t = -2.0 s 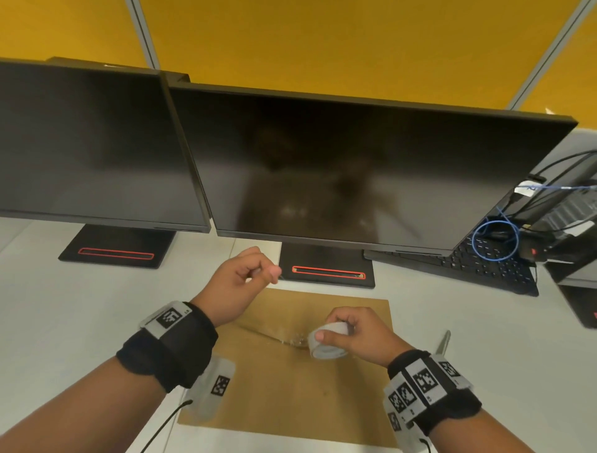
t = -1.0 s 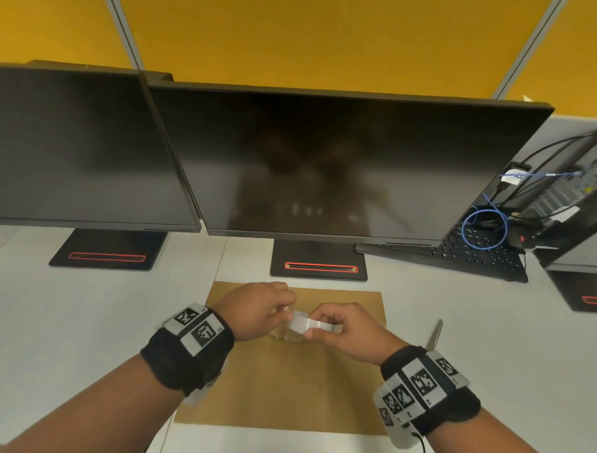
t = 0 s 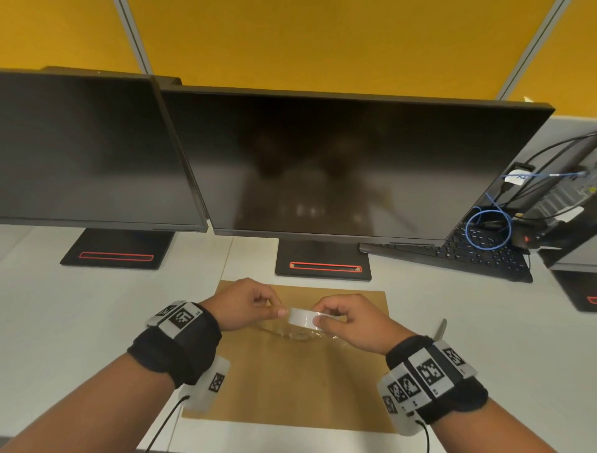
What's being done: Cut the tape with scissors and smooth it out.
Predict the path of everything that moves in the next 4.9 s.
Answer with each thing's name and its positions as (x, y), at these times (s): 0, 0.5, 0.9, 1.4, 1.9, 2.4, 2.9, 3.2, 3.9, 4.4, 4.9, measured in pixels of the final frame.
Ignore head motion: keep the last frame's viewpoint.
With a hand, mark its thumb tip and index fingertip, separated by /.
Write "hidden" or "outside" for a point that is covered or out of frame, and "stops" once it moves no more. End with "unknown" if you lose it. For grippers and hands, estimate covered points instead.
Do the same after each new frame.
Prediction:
roll of clear tape: (312, 319) (311, 308) (310, 316) (328, 320) (333, 317) (359, 319) (345, 311) (352, 320) (349, 331) (352, 333) (364, 324)
left hand: (290, 312)/(287, 311) (260, 273)/(262, 283) (247, 256)/(243, 266) (254, 256)/(237, 255) (266, 302)/(263, 307) (214, 254)/(212, 265) (181, 229)/(184, 228) (227, 233)/(223, 236) (292, 287)/(271, 298) (328, 328)/(315, 322) (331, 311)/(321, 317)
right hand: (313, 318)/(310, 323) (320, 311)/(321, 325) (321, 309)/(321, 324) (315, 318)/(330, 323) (329, 319)/(331, 322) (358, 321)/(361, 326) (337, 325)/(342, 317) (340, 329)/(346, 322) (336, 342)/(339, 335) (339, 335)/(338, 331) (352, 324)/(348, 316)

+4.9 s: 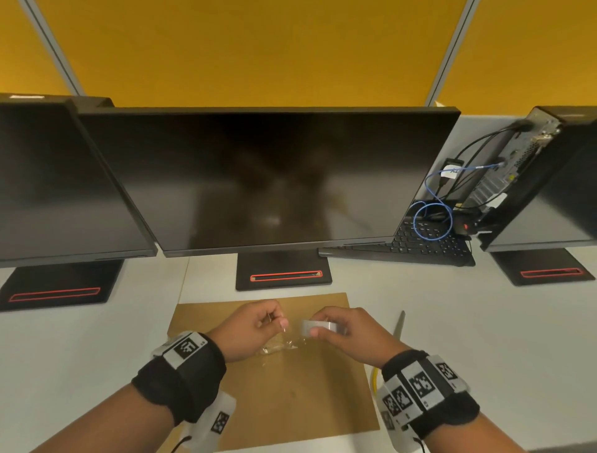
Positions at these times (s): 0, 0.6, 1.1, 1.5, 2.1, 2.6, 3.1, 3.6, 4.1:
roll of clear tape: (323, 329) (318, 345) (309, 351) (306, 353) (299, 351) (297, 352) (292, 349) (291, 349) (286, 349)
yellow-handled scissors: (393, 346) (393, 346) (399, 343) (399, 344) (362, 335) (346, 337) (350, 331) (335, 328) (336, 332)
left hand: (288, 321)/(280, 329) (291, 329)/(285, 337) (296, 325)/(291, 333) (296, 326)/(290, 331) (296, 322)/(286, 321) (293, 322)/(287, 324) (292, 316)/(287, 322) (294, 318)/(299, 319) (289, 320)/(287, 326)
right hand: (311, 330)/(307, 323) (333, 362)/(329, 346) (391, 365)/(389, 350) (404, 363)/(400, 343) (369, 365)/(356, 334) (346, 346)/(329, 331) (347, 344)/(332, 332) (335, 337)/(314, 324) (328, 340)/(311, 328)

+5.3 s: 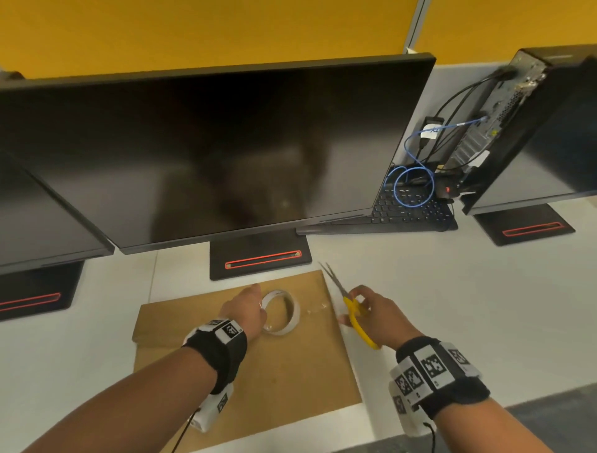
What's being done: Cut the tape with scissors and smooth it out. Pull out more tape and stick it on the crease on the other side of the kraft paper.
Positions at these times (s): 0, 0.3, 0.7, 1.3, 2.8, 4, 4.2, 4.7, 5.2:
roll of clear tape: (279, 313) (276, 317) (279, 320) (279, 320) (279, 320) (285, 282) (282, 275) (256, 290) (246, 302)
yellow-handled scissors: (351, 304) (356, 306) (352, 321) stops
scrap of clear tape: hidden hidden (246, 336) (269, 298) (324, 289) hidden hidden hidden (332, 293)
left hand: (263, 306)/(260, 299) (264, 298)/(258, 297) (261, 274)/(272, 279) (275, 284)/(283, 282) (321, 280)/(318, 275) (286, 306)/(283, 301) (289, 304)/(277, 300) (261, 320)/(255, 318) (243, 333)/(242, 327)
right hand: (337, 316)/(348, 300) (355, 333)/(360, 298) (343, 308)/(331, 296) (277, 290)/(279, 292) (326, 277)/(333, 283) (321, 280)/(315, 277) (297, 276)/(290, 253) (267, 290)/(265, 280) (248, 314)/(245, 285)

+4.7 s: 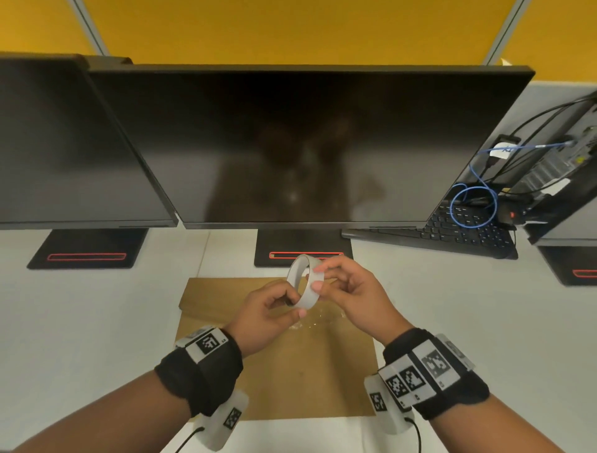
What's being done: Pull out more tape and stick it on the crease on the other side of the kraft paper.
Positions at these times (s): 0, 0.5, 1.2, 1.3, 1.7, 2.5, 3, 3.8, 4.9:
roll of clear tape: (305, 281) (294, 291) (280, 277) (280, 278) (282, 286) (280, 306) (277, 299) (282, 299) (276, 274)
left hand: (305, 311)/(299, 308) (287, 320)/(287, 313) (282, 297)/(269, 254) (287, 298)/(273, 255) (287, 298)/(275, 253) (261, 283)/(282, 261) (270, 291)/(273, 254) (266, 283)/(283, 275) (266, 257)/(284, 252)
right hand: (315, 283)/(314, 273) (294, 302)/(295, 275) (286, 300)/(281, 306) (285, 300)/(282, 309) (294, 298)/(284, 313) (287, 310)/(273, 318) (287, 306)/(271, 317) (291, 302)/(272, 313) (284, 276)/(276, 303)

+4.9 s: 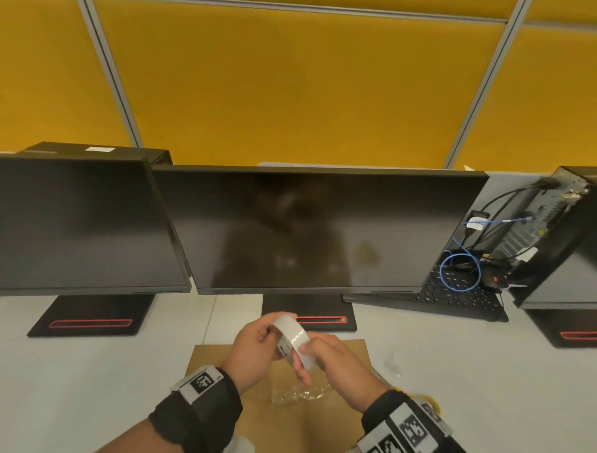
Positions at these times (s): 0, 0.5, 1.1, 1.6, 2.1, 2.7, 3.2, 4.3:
roll of clear tape: (294, 340) (296, 343) (297, 348) (291, 339) (290, 336) (290, 321) (299, 292) (298, 302)
left hand: (281, 322)/(298, 318) (282, 326)/(300, 317) (294, 333)/(302, 295) (285, 321)/(298, 313) (276, 314)/(294, 303) (278, 302)/(294, 308) (288, 273)/(303, 258) (277, 276)/(294, 262)
right hand: (304, 342)/(297, 369) (304, 348)/(297, 374) (306, 356)/(292, 368) (306, 350)/(290, 372) (308, 347)/(284, 359) (302, 331)/(281, 345) (298, 296)/(283, 302) (305, 309)/(293, 329)

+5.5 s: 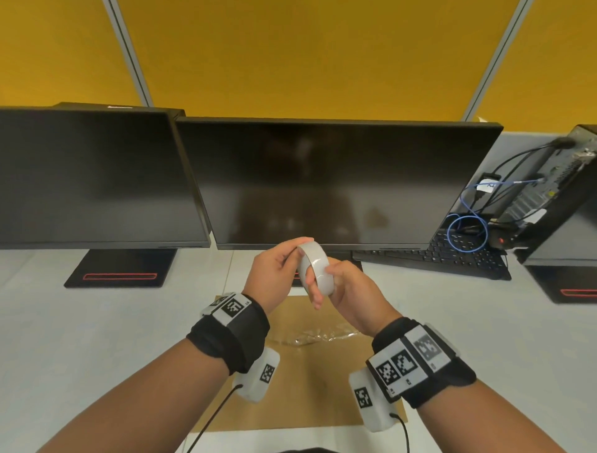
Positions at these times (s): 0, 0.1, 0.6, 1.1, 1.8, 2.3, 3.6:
left hand: (299, 247)/(313, 238) (298, 248)/(311, 239) (294, 247)/(309, 239) (292, 242)/(306, 233) (292, 245)/(305, 236) (291, 255)/(302, 247) (305, 265)/(306, 268)
right hand: (322, 269)/(306, 286) (325, 262)/(308, 283) (314, 260)/(298, 279) (315, 256)/(299, 271) (317, 270)/(301, 282) (314, 266)/(298, 284) (294, 289)/(292, 289)

